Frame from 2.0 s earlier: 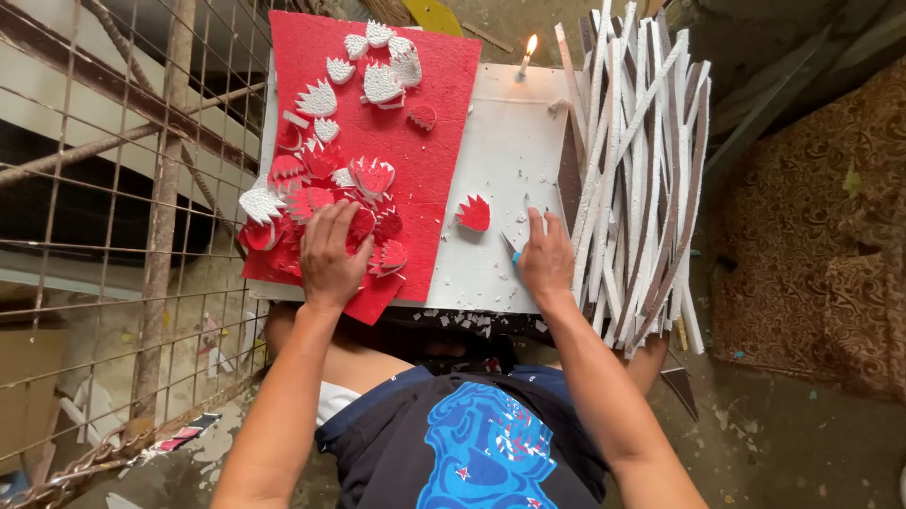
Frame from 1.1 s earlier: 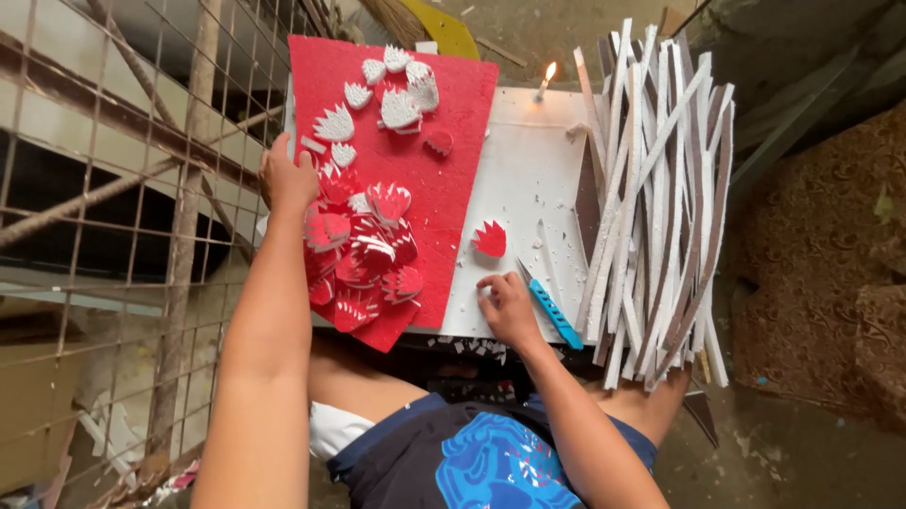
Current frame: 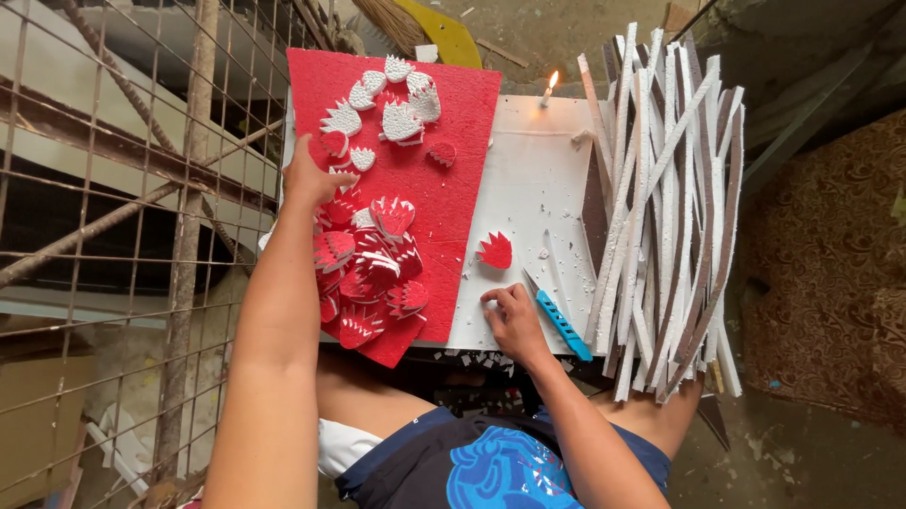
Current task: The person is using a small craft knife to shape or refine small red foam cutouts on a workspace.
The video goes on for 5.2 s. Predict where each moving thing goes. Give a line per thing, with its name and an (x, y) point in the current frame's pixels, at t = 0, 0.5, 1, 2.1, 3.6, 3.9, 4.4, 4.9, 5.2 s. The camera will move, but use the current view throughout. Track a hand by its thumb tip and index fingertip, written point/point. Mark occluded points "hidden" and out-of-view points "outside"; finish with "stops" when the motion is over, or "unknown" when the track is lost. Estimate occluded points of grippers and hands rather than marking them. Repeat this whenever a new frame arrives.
blue-handled craft knife: (558, 318) (558, 318) (558, 318) (558, 318) (558, 318) (558, 318) (541, 306) (571, 309) (537, 320)
larger red tulip-shaped foam cutout: (495, 250) (495, 250) (495, 250) (500, 275) (496, 288) (496, 286) (498, 263) stops
small red and white foam cutout: (344, 178) (343, 169) (499, 275) hidden hidden hidden hidden (506, 348) (498, 316)
left hand: (356, 181)/(312, 138) (336, 171)/(322, 145) (493, 269)/(483, 249) (480, 287)/(484, 264) (485, 310)/(492, 280) (500, 313)/(495, 274) (504, 285)/(495, 257) (508, 356)/(503, 335) (499, 326)/(493, 301)
right hand: (487, 314)/(482, 303) (488, 313)/(482, 303) (489, 308)/(504, 286) (515, 288)/(518, 277) (498, 314)/(513, 290) (503, 312)/(517, 291) (543, 328)/(546, 298) (571, 327)/(569, 299) (536, 344)/(538, 315)

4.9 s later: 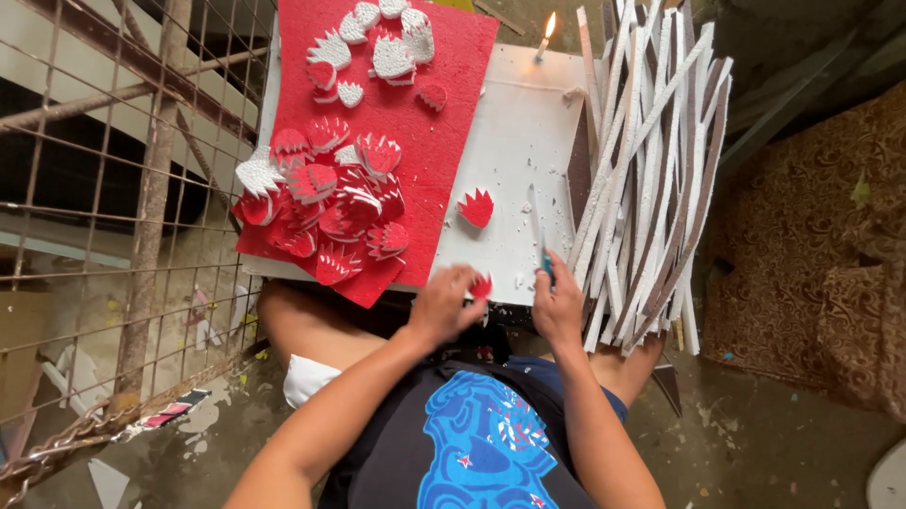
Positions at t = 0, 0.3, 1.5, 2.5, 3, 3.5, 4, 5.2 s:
blue-handled craft knife: (546, 263) (514, 272) (492, 273) (489, 273) (497, 295) (498, 278) stops
small red and white foam cutout: (480, 287) (474, 258) (471, 253) stops
left hand: (482, 299)/(479, 278) (475, 273)/(471, 248) (472, 266)/(475, 258) (475, 264)/(474, 264) (471, 268)/(474, 263) (470, 267)/(476, 250) stops
right hand: (545, 271)/(544, 246) (509, 285)/(514, 260) (492, 288)/(493, 262) (491, 288)/(492, 263) (498, 311)/(499, 288) (496, 293)/(498, 263) stops

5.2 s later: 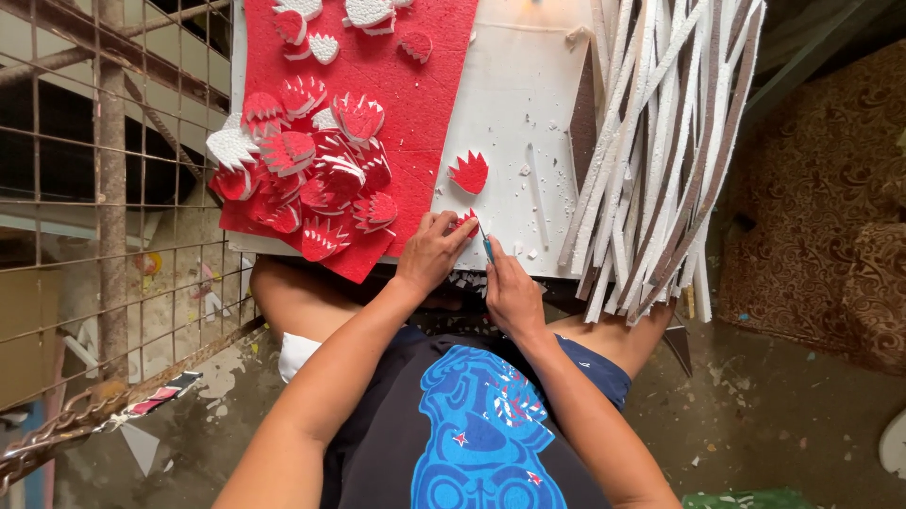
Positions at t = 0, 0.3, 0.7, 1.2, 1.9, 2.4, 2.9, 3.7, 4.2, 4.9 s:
blue-handled craft knife: (488, 249) (486, 247) (486, 248) (488, 257) (490, 254) (486, 253) (485, 256) (501, 258) (510, 212) (495, 259)
left hand: (469, 239)/(475, 221) (469, 239)/(475, 222) (469, 238)/(474, 221) (468, 238)/(473, 222) (469, 239)/(472, 219) (469, 235)/(472, 222) (470, 237)/(471, 223) (464, 241)/(469, 221) (455, 245)/(459, 212) (466, 248)/(455, 206)
right hand: (491, 268)/(488, 236) (489, 265)/(488, 234) (490, 269)/(487, 237) (492, 279)/(492, 246) (490, 271)/(490, 238) (487, 270)/(487, 238) (487, 273)/(487, 242) (497, 271)/(500, 240) (498, 232)/(497, 216) (491, 273)/(495, 240)

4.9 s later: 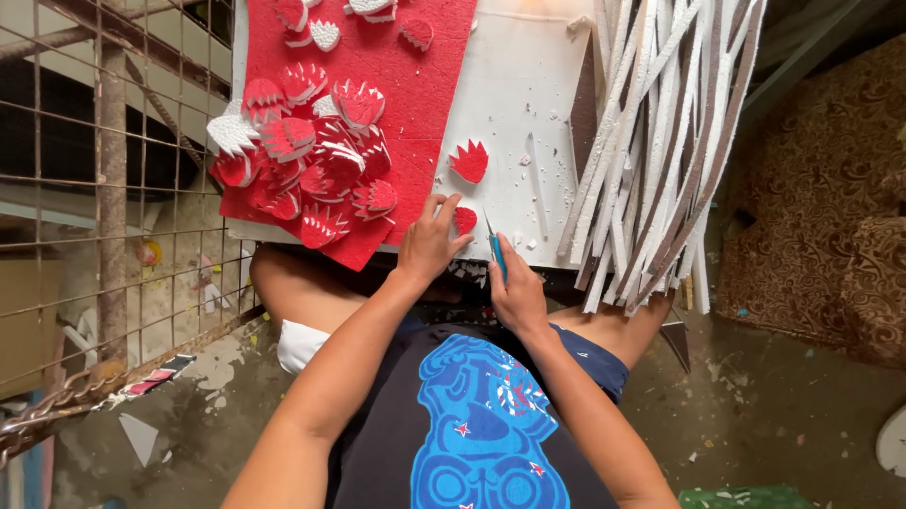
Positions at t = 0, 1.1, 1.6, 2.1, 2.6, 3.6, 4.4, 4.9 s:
blue-handled craft knife: (497, 250) (526, 199) (514, 194) stops
larger red tulip-shaped foam cutout: (470, 161) (480, 177) (475, 200) stops
small red and white foam cutout: (463, 221) (479, 199) hidden hidden hidden hidden hidden hidden
left hand: (468, 240)/(457, 198) (472, 215)/(474, 183) (470, 223)/(469, 191) (467, 220)/(468, 186) (470, 221)/(471, 188) stops
right hand: (493, 264)/(497, 232) (516, 207)/(522, 192) (505, 202)/(509, 185) stops

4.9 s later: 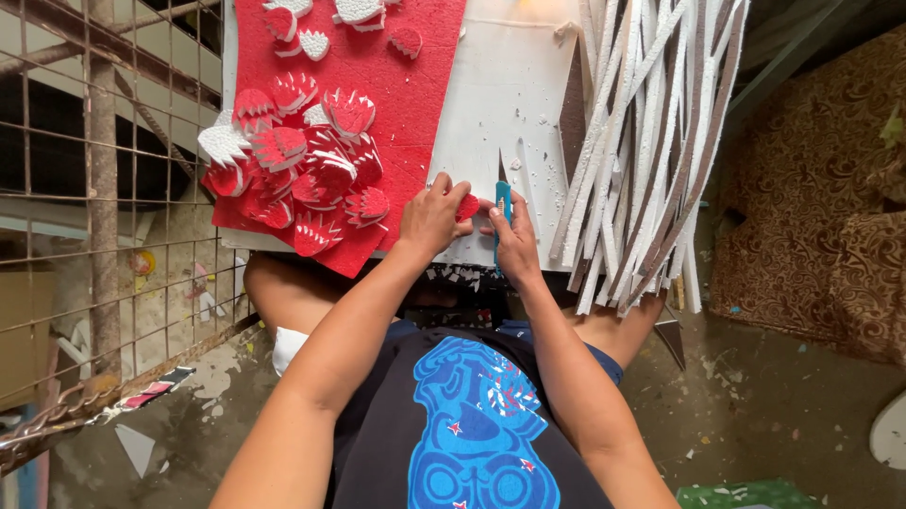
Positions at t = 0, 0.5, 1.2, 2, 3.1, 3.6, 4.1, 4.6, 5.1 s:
blue-handled craft knife: (503, 199) (503, 199) (493, 192) (494, 192) (504, 200) (489, 247) (486, 245) (485, 231) (484, 224)
left hand: (468, 221)/(463, 191) (464, 220)/(461, 192) (467, 220)/(462, 190) (466, 218)/(463, 188) (470, 218)/(464, 211) (471, 221)/(476, 203) stops
right hand: (496, 208)/(499, 186) (490, 213)/(504, 184) (477, 204)/(499, 182) (474, 202)/(498, 178) (490, 209)/(506, 187) (488, 260)/(493, 227) (486, 262)/(492, 229) (486, 255)/(493, 223) (484, 255)/(493, 221)

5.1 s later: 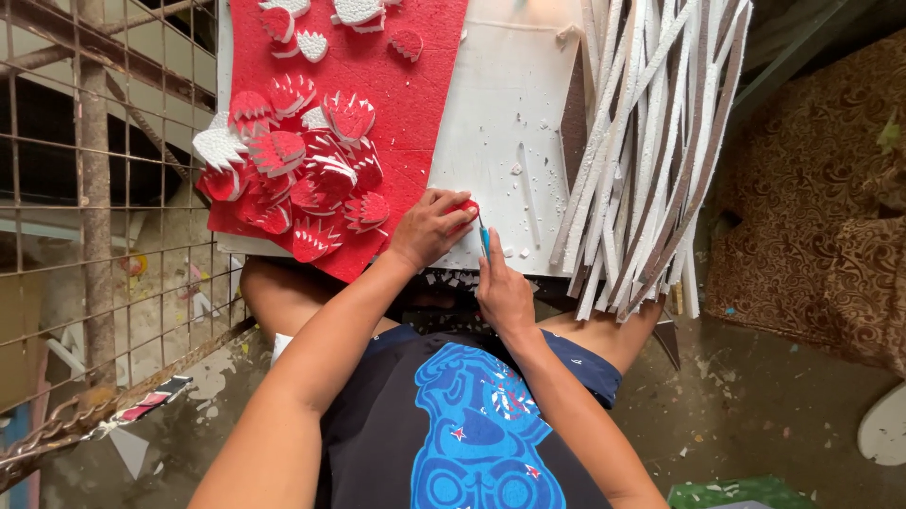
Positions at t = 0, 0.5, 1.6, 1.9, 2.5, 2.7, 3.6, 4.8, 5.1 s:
larger red tulip-shaped foam cutout: (466, 208) (466, 210) (471, 223) (469, 226) (471, 197) (464, 193) (441, 188) (463, 211) (460, 219)
left hand: (472, 225)/(471, 216) (472, 227)/(472, 216) (479, 233)/(487, 229) (473, 233)/(491, 223) (485, 215)/(474, 199) (469, 209)/(463, 202) (456, 202)/(440, 205) (474, 226)/(439, 188) (460, 237)/(457, 226)
right hand: (481, 261)/(490, 227) (480, 257)/(488, 224) (487, 233)/(501, 208) (485, 234)/(499, 205) (484, 222)/(497, 199) (502, 221)/(506, 191) (482, 265)/(468, 253) (478, 216)/(480, 199) (469, 221)/(468, 206)

